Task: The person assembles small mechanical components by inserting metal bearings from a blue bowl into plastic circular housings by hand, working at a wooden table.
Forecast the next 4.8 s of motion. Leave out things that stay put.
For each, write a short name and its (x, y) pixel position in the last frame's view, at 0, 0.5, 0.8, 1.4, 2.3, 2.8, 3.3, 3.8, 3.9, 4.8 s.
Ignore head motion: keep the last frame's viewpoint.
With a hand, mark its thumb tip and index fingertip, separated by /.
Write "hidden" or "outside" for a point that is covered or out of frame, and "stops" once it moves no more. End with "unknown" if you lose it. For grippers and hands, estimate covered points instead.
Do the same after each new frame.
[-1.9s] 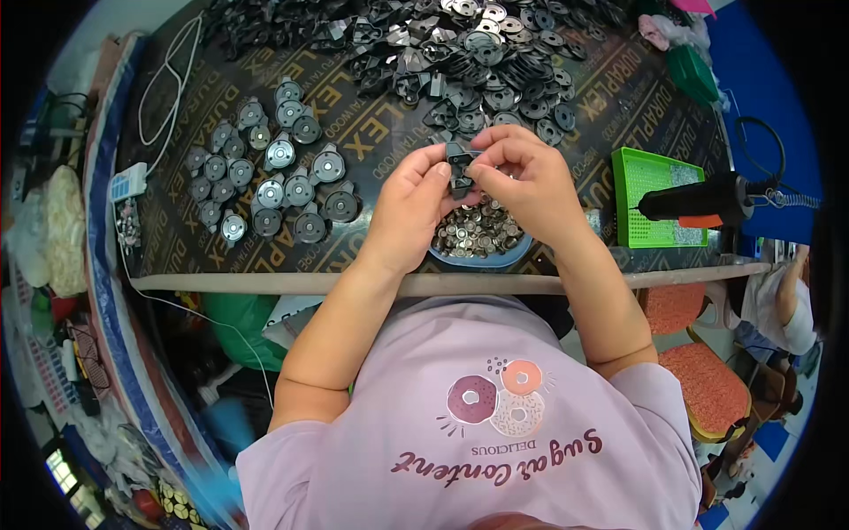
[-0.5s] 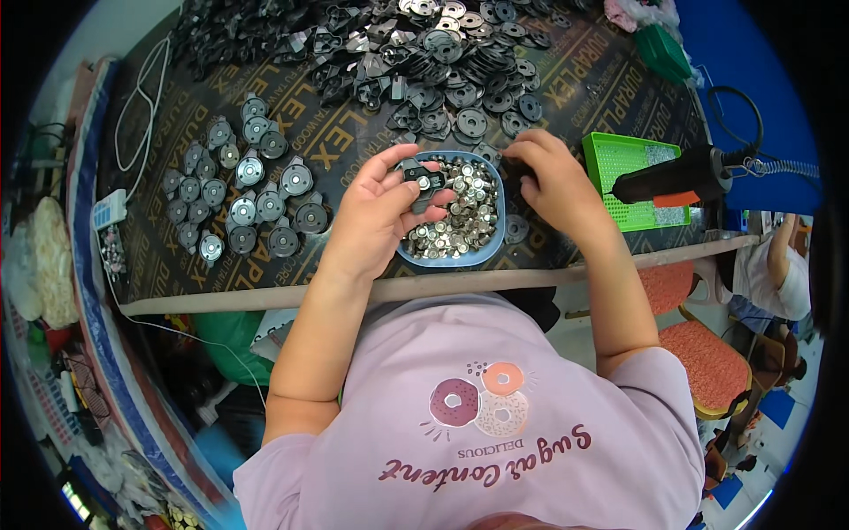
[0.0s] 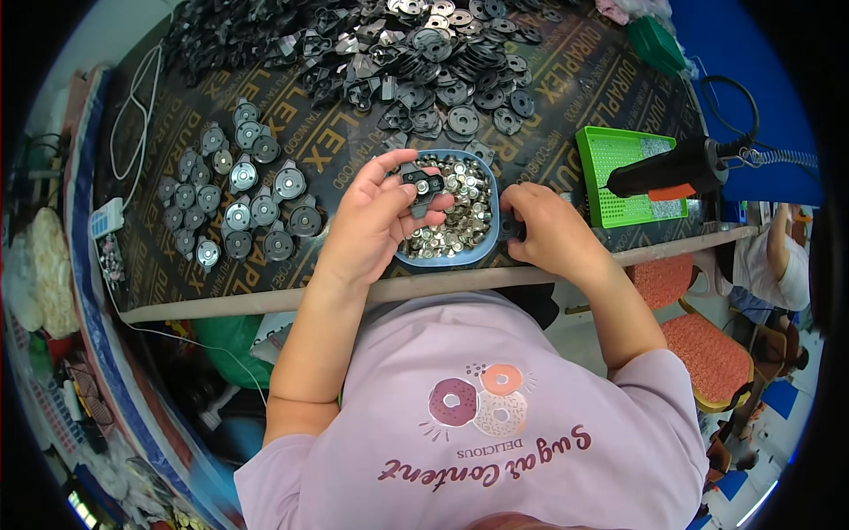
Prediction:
black plastic housing: (422, 188) (421, 189) (417, 190) (424, 192) (442, 196) (441, 196) (432, 198) (340, 220) (229, 226) (182, 270)
dark round cover disc: (511, 228) (506, 205) (510, 204) (490, 202) (453, 198) (451, 197) (440, 199) (343, 219) (231, 224) (182, 268)
left hand: (410, 184)/(417, 154) (410, 184)/(416, 156) (405, 185)/(410, 157) (412, 194)/(417, 158) (445, 211)/(453, 160) (447, 214)/(450, 162) (444, 211)/(441, 167) (354, 221)/(347, 182) (245, 222)/(234, 192) (385, 160)/(406, 143)
right hand: (518, 243)/(511, 212) (520, 214)/(509, 186) (509, 219)/(497, 170) (520, 180)/(517, 166) (470, 225)/(463, 197) (471, 225)/(465, 203) (459, 228)/(452, 189) (439, 252)/(425, 190) (472, 217)/(469, 173) (456, 203)/(456, 196)

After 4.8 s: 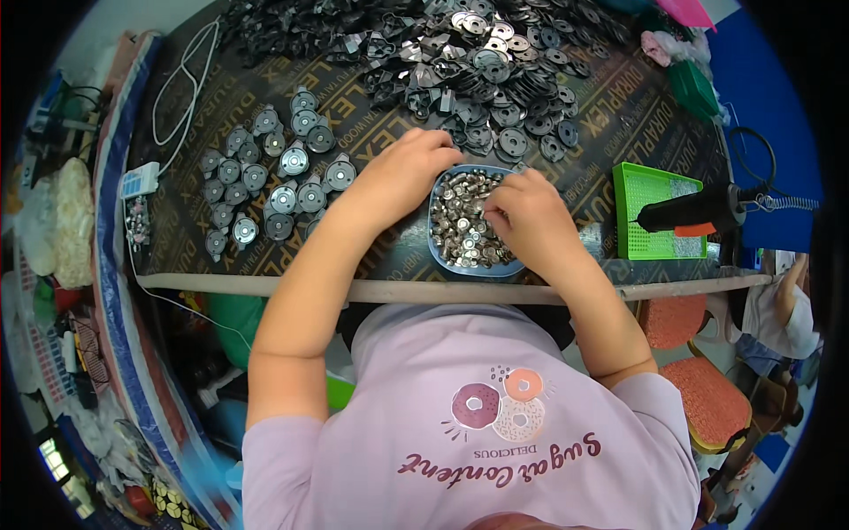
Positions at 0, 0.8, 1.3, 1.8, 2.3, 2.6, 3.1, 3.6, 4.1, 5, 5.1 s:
black plastic housing: hidden (450, 176) (480, 186) (480, 186) (457, 186) (455, 185) (475, 191) (484, 195) stops
small metal bearing: hidden (487, 193) (486, 185) (472, 185) (460, 185) (453, 185) (470, 192) (479, 194) (481, 194) hidden hidden
dark round cover disc: hidden hidden hidden hidden hidden hidden hidden (566, 187) (578, 192) (506, 196) (501, 198)
left hand: (435, 169)/(456, 156) (449, 170)/(455, 148) (471, 194)/(481, 159) (474, 194)/(474, 165) (452, 184)/(449, 162) (449, 183)/(451, 153) (464, 187)/(469, 160) (465, 206)/(481, 160) (466, 203)/(482, 161) (487, 211)/(495, 171) (490, 206)/(495, 169)
right hand: (496, 219)/(497, 212) (495, 196)/(493, 198) (497, 185)/(495, 185) (494, 190)/(500, 187) (524, 158)/(521, 144) (527, 138)/(530, 134) (561, 170)/(571, 166) (574, 198)/(563, 174) (584, 206)/(573, 174) (502, 224)/(515, 174) (496, 219)/(516, 173)

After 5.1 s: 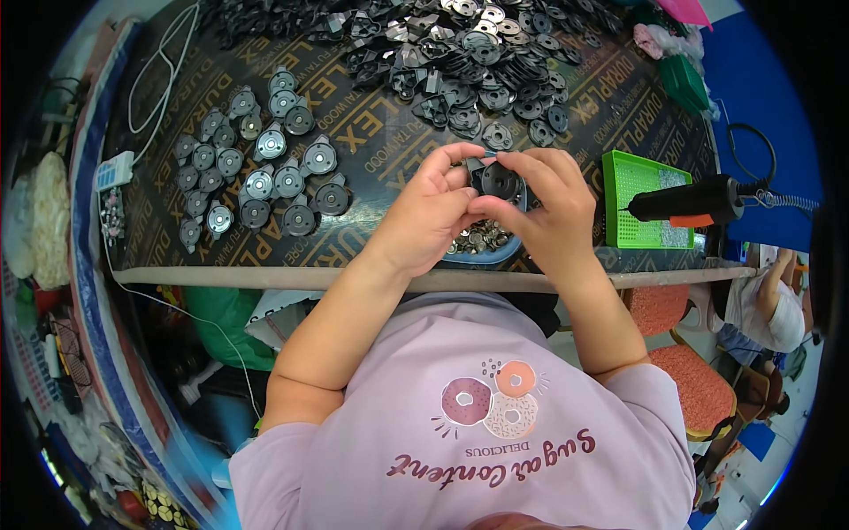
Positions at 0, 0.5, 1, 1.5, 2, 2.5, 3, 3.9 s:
black plastic housing: (483, 179) (482, 180) (474, 189) (220, 85) (228, 87) (239, 89) stops
dark round cover disc: (499, 182) (495, 183) (479, 191) (221, 85) (229, 87) (239, 90) stops
black plastic housing: hidden hidden hidden hidden hidden hidden (421, 121) (459, 172)
left hand: (479, 191)/(484, 152) (471, 199)/(482, 152) (487, 193)/(482, 162) (226, 80)/(219, 70) (231, 92)/(226, 79) (431, 118)/(436, 95) (428, 129)/(433, 97) (463, 186)/(462, 147)
right hand: (485, 205)/(507, 157) (479, 205)/(506, 160) (469, 216)/(490, 176) (507, 195)/(520, 177) (477, 233)/(476, 196) (505, 200)/(507, 187) (479, 207)/(486, 199) (475, 184)/(486, 174)

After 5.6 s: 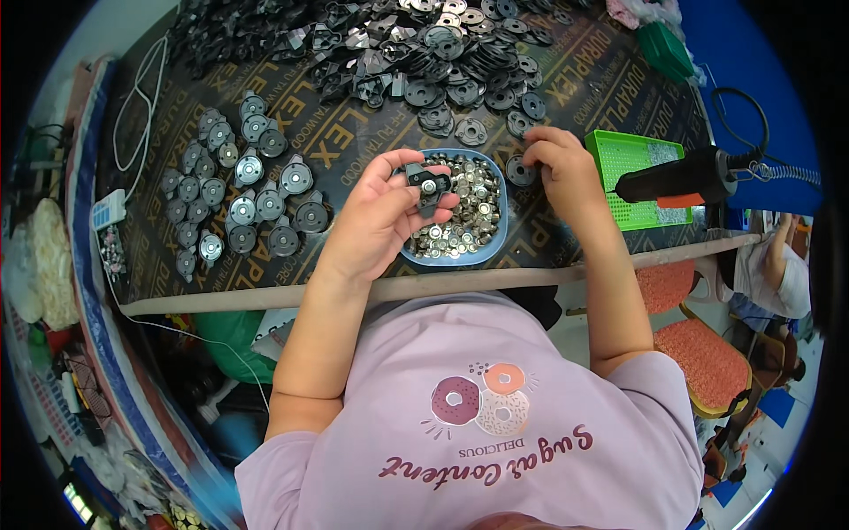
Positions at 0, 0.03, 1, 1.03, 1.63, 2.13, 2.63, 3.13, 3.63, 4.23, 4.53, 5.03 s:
black plastic housing: (428, 187) (429, 187) (445, 191) (445, 191) (436, 191) (325, 127) (321, 130) stops
dark round cover disc: (521, 171) (522, 171) (457, 191) (457, 192) (443, 194) (325, 131) (321, 133) stops
black plastic housing: hidden hidden hidden hidden hidden hidden hidden (454, 142) (449, 159) (437, 167) (440, 168) (442, 173)
small metal bearing: hidden hidden hidden hidden hidden hidden (474, 163) (472, 149) (466, 167) (457, 176) (458, 161) (447, 170)
left hand: (416, 188)/(422, 156) (416, 187)/(423, 156) (445, 192)/(455, 155) (445, 193)/(455, 155) (448, 196)/(440, 161) (329, 127)/(320, 107) (372, 78)/(367, 77) (461, 163)/(453, 129) (452, 173)/(459, 158) (449, 178)/(449, 170) (442, 175)/(446, 152) (443, 183)/(442, 144)
right hand: (536, 163)/(531, 157) (535, 163)/(531, 157) (475, 218)/(468, 189) (474, 218)/(468, 189) (459, 225)/(467, 199) (472, 204)/(469, 186) (478, 164)/(472, 164) (488, 142)/(471, 138) (487, 158)/(467, 160) (471, 168)/(461, 168) (467, 163)/(464, 160) (453, 168)/(461, 167)

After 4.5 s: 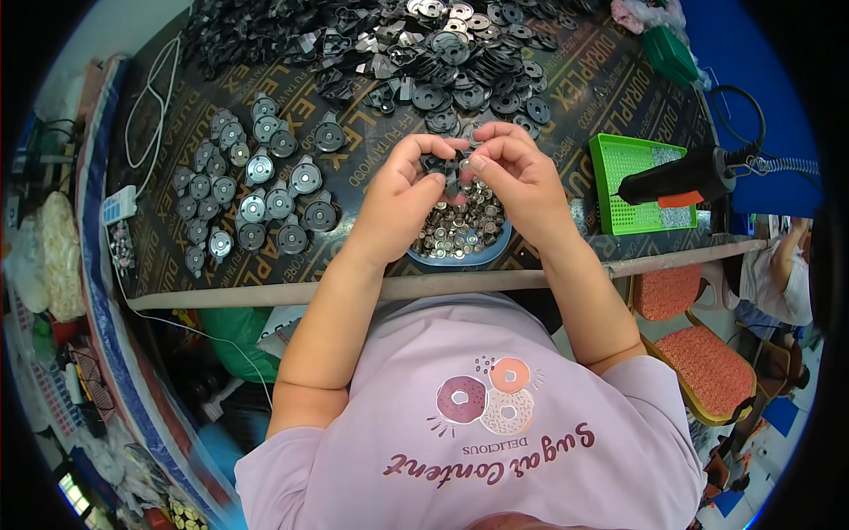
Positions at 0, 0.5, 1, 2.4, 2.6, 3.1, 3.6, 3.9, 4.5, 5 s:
black plastic housing: (446, 170) (448, 174) (424, 175) (423, 171) (428, 175) (437, 178) (433, 182) (365, 138) hidden hidden
small metal bearing: (464, 163) (453, 171) (423, 174) (430, 169) (435, 171) hidden hidden hidden hidden hidden
dark round cover disc: (474, 130) (474, 130) (474, 130) (500, 137) (502, 139) (449, 178) (443, 180) (372, 138) hidden hidden
left hand: (448, 177)/(452, 154) (449, 184)/(448, 146) (424, 173)/(424, 147) (413, 171)/(418, 140) (419, 172)/(425, 141) (434, 183)/(442, 145) (442, 186)/(444, 149) (381, 144)/(377, 118) (254, 94)/(252, 82) (322, 56)/(322, 46)
right hand: (473, 165)/(470, 162) (459, 170)/(467, 169) (507, 129)/(505, 112) (521, 159)/(510, 153) (517, 153)/(511, 135) (473, 200)/(464, 178) (468, 203)/(468, 189) (468, 214)/(482, 185) (471, 227)/(464, 187) (481, 183)/(480, 177)

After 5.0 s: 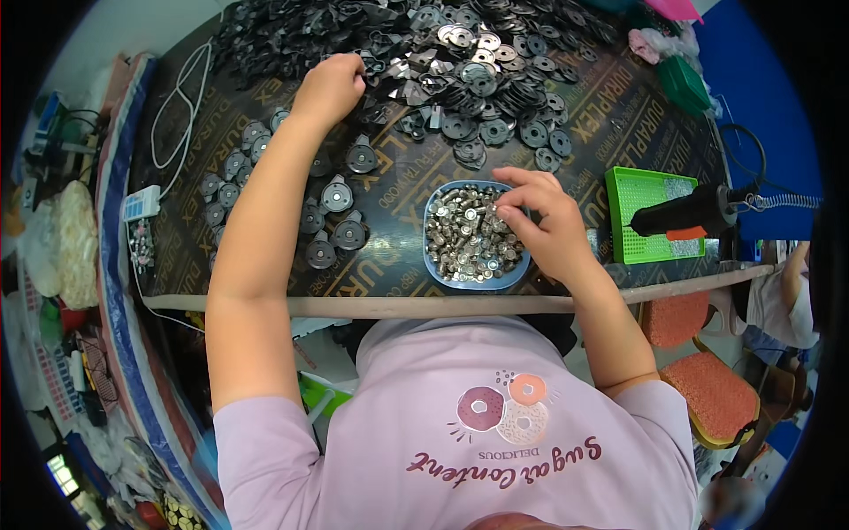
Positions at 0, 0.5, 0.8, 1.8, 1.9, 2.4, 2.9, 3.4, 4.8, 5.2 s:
black plastic housing: hidden (466, 164) (467, 175) (475, 172) (475, 173) (474, 185) (471, 199) (460, 195) (477, 206) (491, 207)
small metal bearing: (497, 208) (486, 180) (492, 187) (488, 197) (487, 196) (482, 186) (469, 193) (457, 193) (478, 204) (493, 204)
dark round cover disc: (547, 159) (547, 159) (547, 159) (547, 159) (547, 159) (547, 159) (547, 159) (544, 173) (536, 178) (517, 201)
left hand: (357, 76)/(357, 66) (457, 167)/(461, 142) (460, 184)/(476, 148) (473, 200)/(475, 196) (474, 202)/(475, 198) (476, 198)/(469, 171) (467, 197)/(454, 176) (456, 197)/(452, 167) (469, 201)/(478, 175) (478, 212)/(487, 173)
right hand: (505, 212)/(505, 206) (497, 181)/(488, 180) (503, 180)/(488, 178) (499, 189)/(493, 189) (497, 191)/(492, 190) (491, 184)/(492, 184) (490, 183)/(496, 178) (547, 186)/(550, 174) (544, 195)/(541, 176) (530, 219)/(526, 192)

